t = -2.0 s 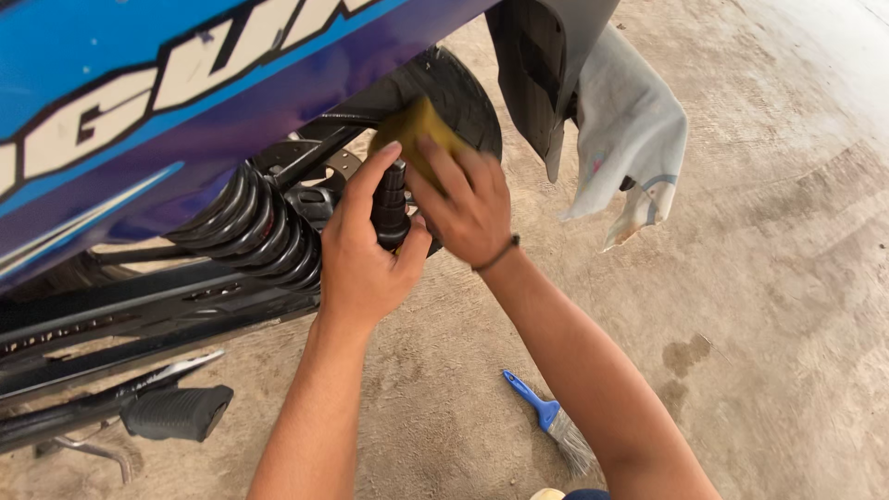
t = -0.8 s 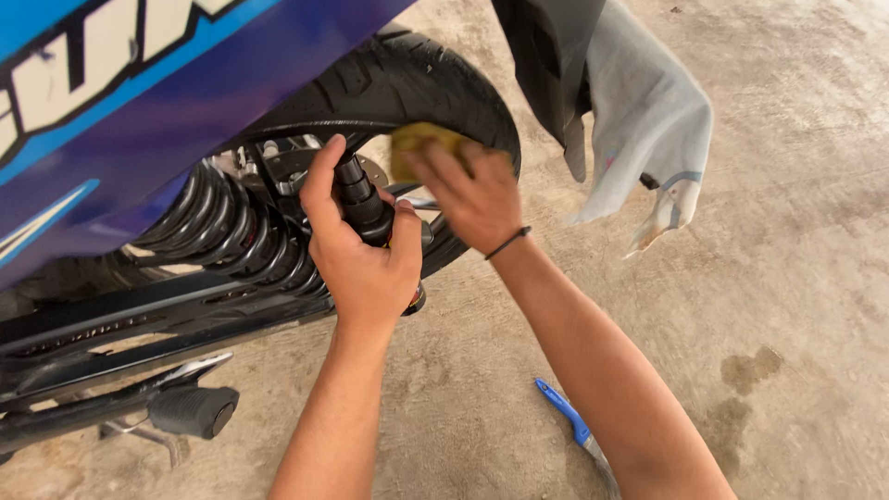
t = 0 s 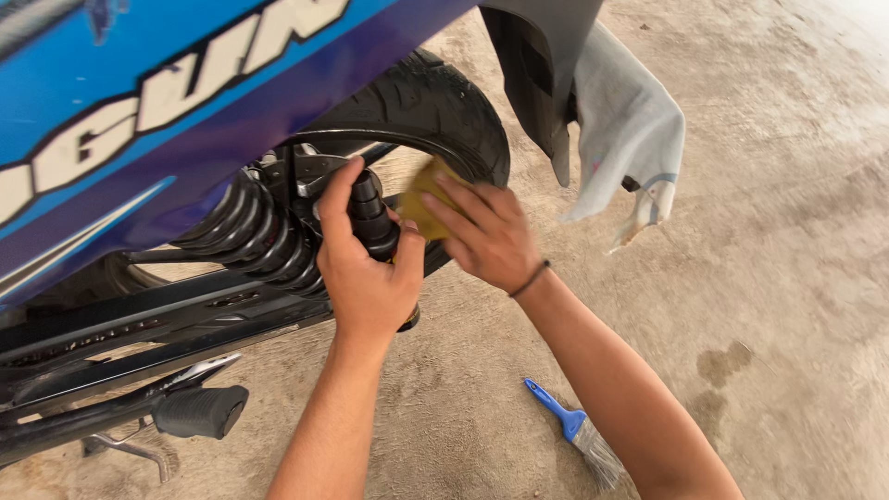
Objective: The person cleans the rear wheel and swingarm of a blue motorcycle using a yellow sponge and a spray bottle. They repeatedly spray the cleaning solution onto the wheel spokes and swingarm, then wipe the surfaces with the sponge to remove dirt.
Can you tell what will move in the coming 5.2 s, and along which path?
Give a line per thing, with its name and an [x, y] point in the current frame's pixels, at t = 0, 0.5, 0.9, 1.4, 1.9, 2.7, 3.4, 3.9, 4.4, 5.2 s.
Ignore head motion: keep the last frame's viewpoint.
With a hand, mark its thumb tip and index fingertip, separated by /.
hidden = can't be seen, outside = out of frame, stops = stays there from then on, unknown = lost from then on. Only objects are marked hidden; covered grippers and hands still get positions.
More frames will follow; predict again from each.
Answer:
yellow sponge: [432, 197] [462, 188] [500, 203] [497, 213] [495, 249] [476, 250] [492, 191] [503, 199] [485, 194] [467, 237]
black spray bottle: [376, 233] [383, 238] [382, 237] [385, 240] [438, 258] [411, 257] [386, 265] [386, 271] [387, 269] [389, 264]
left hand: [407, 222]/[359, 161] [411, 227]/[371, 169] [409, 231]/[366, 168] [412, 230]/[369, 169] [463, 268]/[457, 197] [436, 265]/[436, 185] [421, 273]/[408, 184] [420, 276]/[413, 187] [422, 275]/[414, 188] [424, 272]/[419, 190]
right hand: [451, 230]/[430, 196] [461, 216]/[451, 196] [494, 225]/[487, 199] [491, 231]/[489, 195] [515, 234]/[479, 207] [495, 233]/[459, 209] [499, 208]/[475, 177] [507, 216]/[486, 191] [491, 212]/[474, 185] [483, 265]/[462, 247]

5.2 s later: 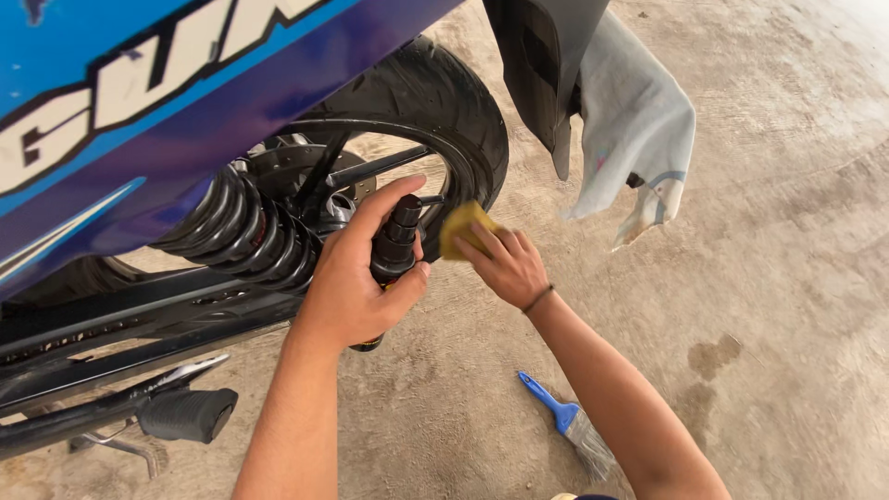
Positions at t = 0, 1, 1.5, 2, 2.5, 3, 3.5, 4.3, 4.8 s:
yellow sponge: [467, 231] [432, 303] [417, 326] [402, 349] [481, 292] [476, 268] [437, 176] [462, 185] [414, 157]
black spray bottle: [390, 260] [389, 251] [392, 252] [395, 251] [412, 261] [426, 253] [399, 234] [388, 232] [386, 227]
left hand: [426, 268]/[423, 183] [418, 258]/[418, 174] [420, 263]/[421, 180] [426, 262]/[423, 178] [440, 266]/[440, 180] [461, 240]/[429, 166] [434, 228]/[403, 153] [428, 229]/[391, 149] [424, 226]/[387, 150]
right hand: [482, 260]/[461, 241] [442, 310]/[430, 303] [433, 307]/[426, 299] [406, 329]/[394, 319] [503, 277]/[462, 255] [491, 274]/[505, 211] [448, 218]/[441, 171] [471, 208]/[466, 173] [432, 186]/[420, 158]

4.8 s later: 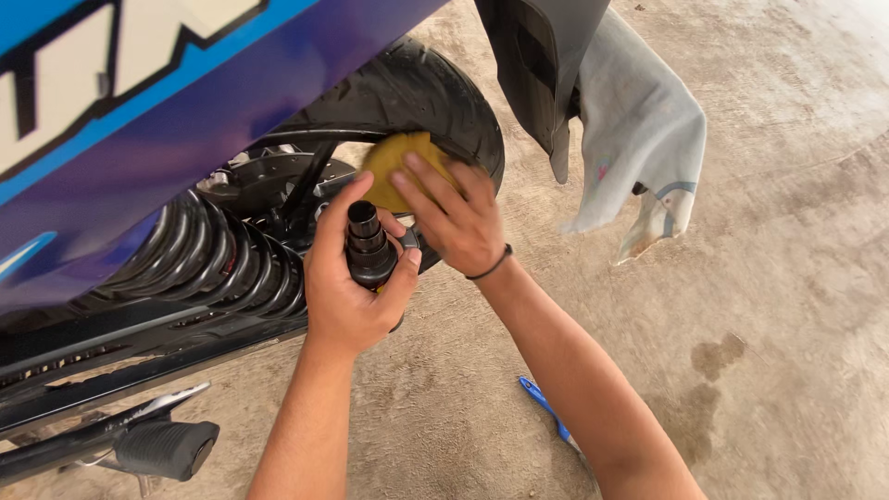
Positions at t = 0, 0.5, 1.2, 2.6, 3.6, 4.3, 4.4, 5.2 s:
yellow sponge: [403, 171] [437, 195] [462, 228] [425, 190] [433, 206] [357, 148] [418, 156] [443, 199]
black spray bottle: [371, 257] [373, 259] [378, 255] [370, 239] [349, 258] stops
left hand: [413, 252]/[368, 176] [413, 257]/[373, 184] [416, 253]/[381, 175] [405, 216]/[343, 180] [391, 237]/[324, 197] [388, 235]/[315, 201] [388, 238]/[316, 201] [395, 240]/[328, 202]
right hand: [424, 200]/[409, 172] [453, 234]/[438, 212] [474, 254]/[454, 233] [447, 235]/[409, 207] [444, 236]/[414, 216] [382, 178]/[357, 152] [437, 185]/[408, 155] [460, 227]/[434, 199]

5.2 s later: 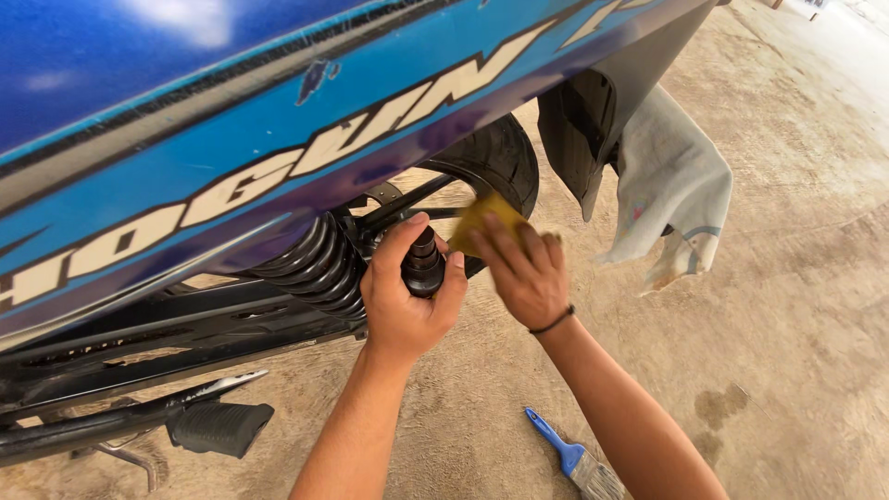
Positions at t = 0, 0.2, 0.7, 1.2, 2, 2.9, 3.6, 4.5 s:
yellow sponge: [485, 225] [435, 176] [438, 185] [446, 179] [498, 242] [508, 265] [480, 215] [463, 183]
black spray bottle: [422, 265] [419, 266] [421, 268] [423, 264] [430, 261] [441, 250] [433, 239] [418, 245]
left hand: [458, 254]/[419, 216] [455, 255]/[416, 216] [455, 257]/[418, 222] [458, 252]/[422, 215] [461, 253]/[434, 211] [470, 238]/[439, 196] [465, 228]/[432, 186] [454, 238]/[414, 188]
right hand: [496, 251]/[479, 224] [446, 217]/[430, 185] [462, 217]/[441, 188] [473, 227]/[454, 201] [507, 264]/[492, 238] [516, 293]/[510, 262] [482, 261]/[475, 231] [474, 229]/[467, 204]

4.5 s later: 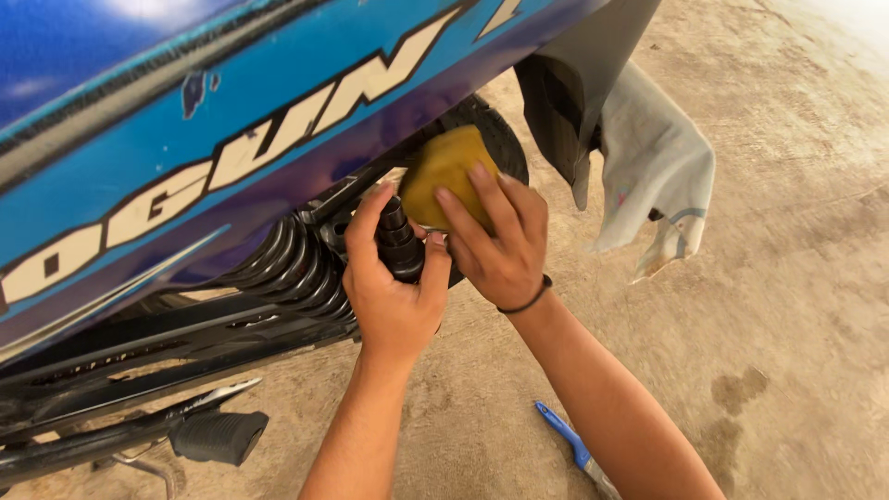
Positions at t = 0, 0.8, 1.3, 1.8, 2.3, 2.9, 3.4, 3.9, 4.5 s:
yellow sponge: [447, 178] [502, 222] [488, 210] [485, 199] [459, 190] [485, 208] [489, 206] [494, 201] [523, 229]
black spray bottle: [399, 244] [404, 252] [404, 250] [399, 251] [409, 254] [417, 261] stops
black motorcycle rear wheel: [375, 197] [386, 198] [380, 201] [372, 202] [373, 212] [380, 211] stops
left hand: [436, 235]/[389, 187] [440, 242]/[394, 194] [442, 242]/[397, 192] [438, 241]/[390, 192] [444, 247]/[408, 196] [448, 253]/[417, 204] [454, 259]/[424, 211] stops
right hand: [462, 224]/[451, 199] [514, 243]/[495, 217] [511, 230]/[483, 203] [495, 221]/[478, 197] [469, 219]/[451, 193] [497, 229]/[478, 203] [502, 229]/[482, 207] [502, 221]/[485, 200] [530, 243]/[511, 225]

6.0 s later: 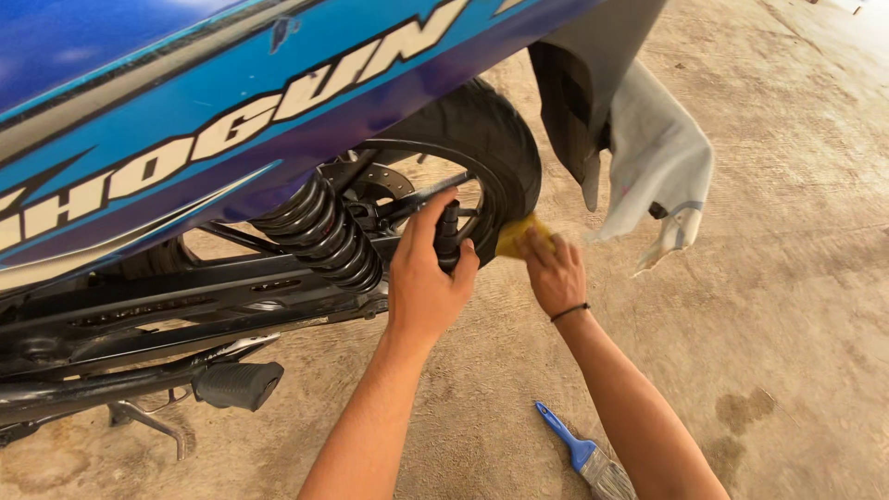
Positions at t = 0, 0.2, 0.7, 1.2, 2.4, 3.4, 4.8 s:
yellow sponge: [521, 237] [496, 221] [491, 258] [510, 213] [490, 219] [529, 288] [508, 326]
black spray bottle: [446, 237] [463, 240] [433, 238] [426, 240] [426, 245] [500, 294] [451, 261]
left hand: [467, 240]/[451, 190] [483, 242]/[469, 189] [455, 237]/[434, 183] [449, 238]/[427, 187] [451, 246]/[430, 190] [517, 298]/[512, 247] [464, 241]/[442, 214]
right hand: [533, 258]/[521, 239] [511, 249]/[492, 230] [502, 281]/[493, 266] [526, 231]/[509, 212] [498, 249]/[492, 219] [549, 273]/[519, 264] [497, 311]/[498, 294]

